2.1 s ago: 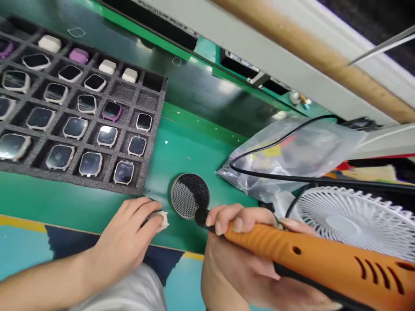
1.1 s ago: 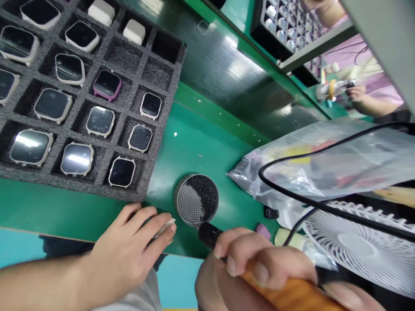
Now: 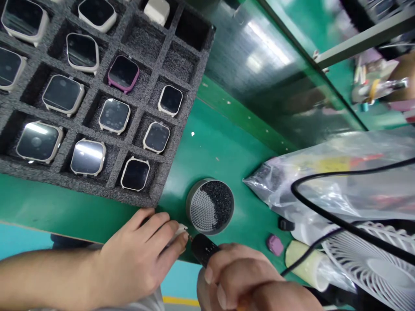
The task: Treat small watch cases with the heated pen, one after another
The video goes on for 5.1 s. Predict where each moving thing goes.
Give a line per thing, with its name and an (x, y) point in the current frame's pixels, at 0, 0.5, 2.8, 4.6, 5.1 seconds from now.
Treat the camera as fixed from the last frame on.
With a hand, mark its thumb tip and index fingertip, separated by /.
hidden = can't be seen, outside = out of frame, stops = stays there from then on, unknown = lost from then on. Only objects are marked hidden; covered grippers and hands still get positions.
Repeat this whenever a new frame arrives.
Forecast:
orange pen-shaped electric tool: (241, 302) (232, 301) outside outside hidden

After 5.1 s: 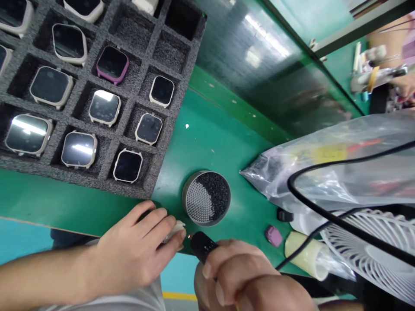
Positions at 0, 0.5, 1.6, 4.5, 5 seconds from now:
white smartwatch case: (175, 230) (175, 229) (174, 229) hidden (124, 23)
white smartwatch case: (145, 4) (145, 4) (145, 4) outside hidden
left hand: (171, 243)/(184, 231) (174, 242)/(182, 231) (173, 246)/(183, 231) (136, 32)/(148, 21) unknown

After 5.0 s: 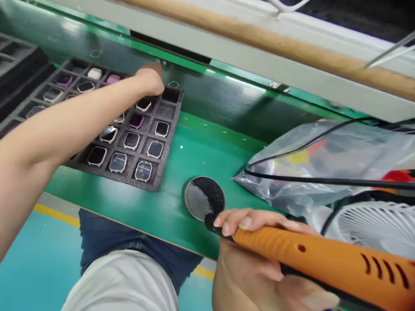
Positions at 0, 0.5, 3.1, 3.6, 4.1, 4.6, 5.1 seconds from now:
orange pen-shaped electric tool: (314, 257) (294, 236) hidden (215, 247) (204, 230) (249, 219) (244, 215)
right hand: (330, 299)/(288, 224) (316, 271)/(269, 210) unknown

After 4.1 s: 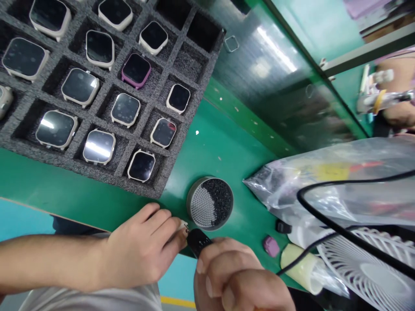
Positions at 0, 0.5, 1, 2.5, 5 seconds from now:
orange pen-shaped electric tool: (233, 294) outside outside (251, 296) hidden

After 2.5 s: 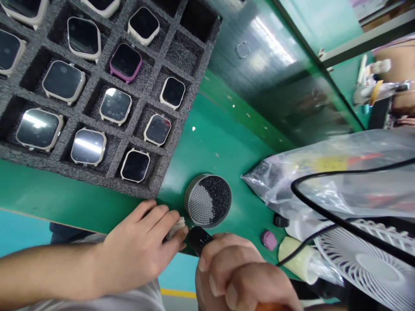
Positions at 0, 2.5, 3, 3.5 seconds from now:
orange pen-shaped electric tool: (250, 299) hidden hidden outside

